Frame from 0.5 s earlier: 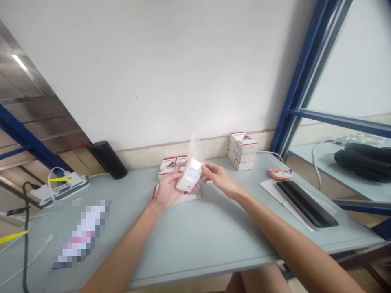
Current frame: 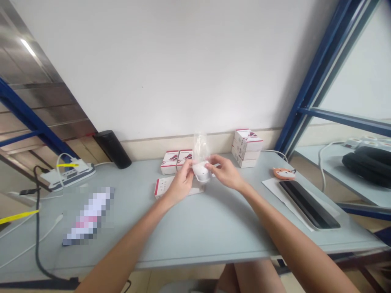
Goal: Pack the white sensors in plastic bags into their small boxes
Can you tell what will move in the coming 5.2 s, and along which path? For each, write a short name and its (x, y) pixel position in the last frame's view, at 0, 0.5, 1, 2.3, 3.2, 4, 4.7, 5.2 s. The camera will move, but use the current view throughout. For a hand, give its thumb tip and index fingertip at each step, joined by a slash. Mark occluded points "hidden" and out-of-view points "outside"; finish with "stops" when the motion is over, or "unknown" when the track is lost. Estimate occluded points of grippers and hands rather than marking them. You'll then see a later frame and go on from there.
white motion sensor: (201, 172) (217, 181) (215, 180) (196, 163) (195, 157) (196, 167) (199, 163) (190, 163)
clear plastic bag: (201, 153) (224, 159) (216, 167) (198, 165) (198, 159) (197, 167) (199, 163) (190, 164)
left hand: (197, 170)/(200, 164) (210, 180)/(210, 177) (210, 184)/(203, 167) (197, 165)/(192, 155) (199, 168)/(183, 148) (191, 160)/(192, 159) (190, 172)/(201, 163) (179, 153)/(185, 171)
right hand: (206, 164)/(206, 163) (223, 180)/(216, 172) (223, 189)/(213, 176) (216, 164)/(220, 170) (210, 161)/(213, 160) (210, 158)/(213, 165) (210, 158)/(213, 163) (202, 169)/(203, 159)

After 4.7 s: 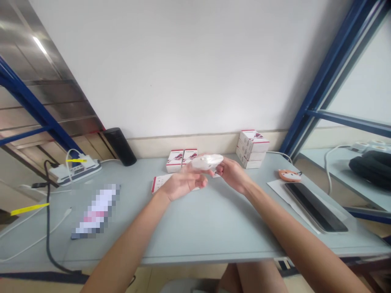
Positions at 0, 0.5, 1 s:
white motion sensor: (206, 161) (196, 161) (200, 171)
clear plastic bag: (206, 162) (197, 162) (200, 171)
left hand: (199, 170)/(208, 162) (187, 151)/(191, 169) (199, 162)/(201, 166)
right hand: (217, 157)/(219, 162) (209, 168)/(210, 157) (200, 187)/(196, 162)

